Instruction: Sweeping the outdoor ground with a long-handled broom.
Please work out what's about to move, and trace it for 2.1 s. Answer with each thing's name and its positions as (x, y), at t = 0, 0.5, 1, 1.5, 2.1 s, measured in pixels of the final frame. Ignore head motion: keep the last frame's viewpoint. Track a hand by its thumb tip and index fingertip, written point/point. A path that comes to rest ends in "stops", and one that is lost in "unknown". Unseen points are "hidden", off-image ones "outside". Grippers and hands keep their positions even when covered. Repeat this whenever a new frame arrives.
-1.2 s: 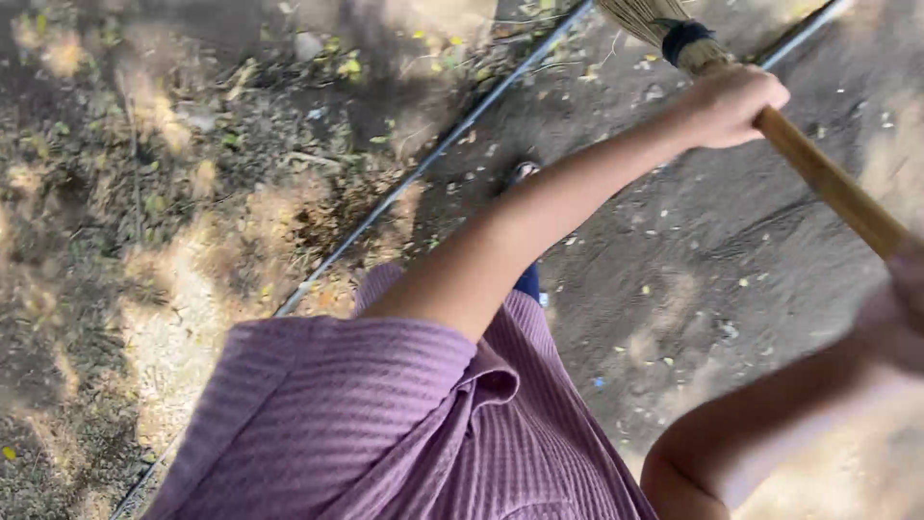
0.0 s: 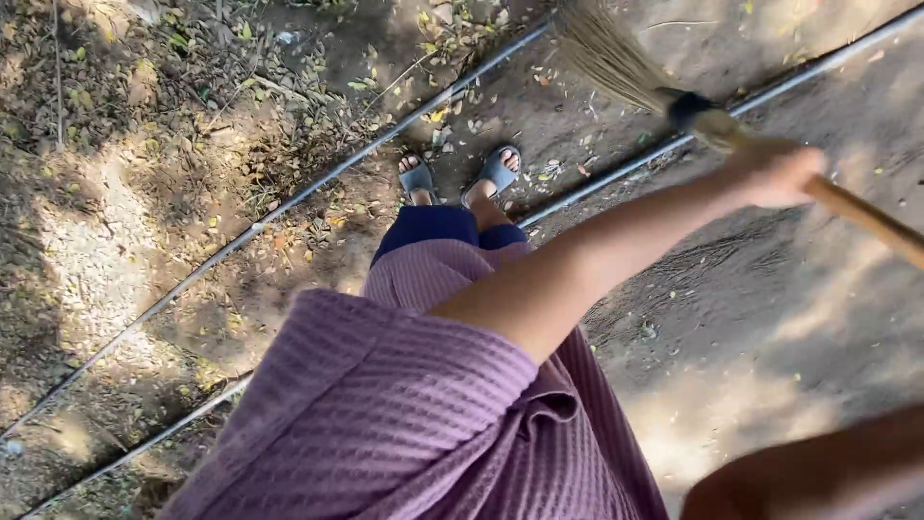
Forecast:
straw broom with long bamboo handle: (823, 189) (573, 204) (747, 144) (919, 171) outside
left hand: (804, 190)/(799, 179) (526, 208)/(520, 195) (736, 155)/(733, 143) (907, 181)/(907, 161) outside/(919, 103)
right hand: outside/(901, 258) (731, 201)/(722, 230) unknown

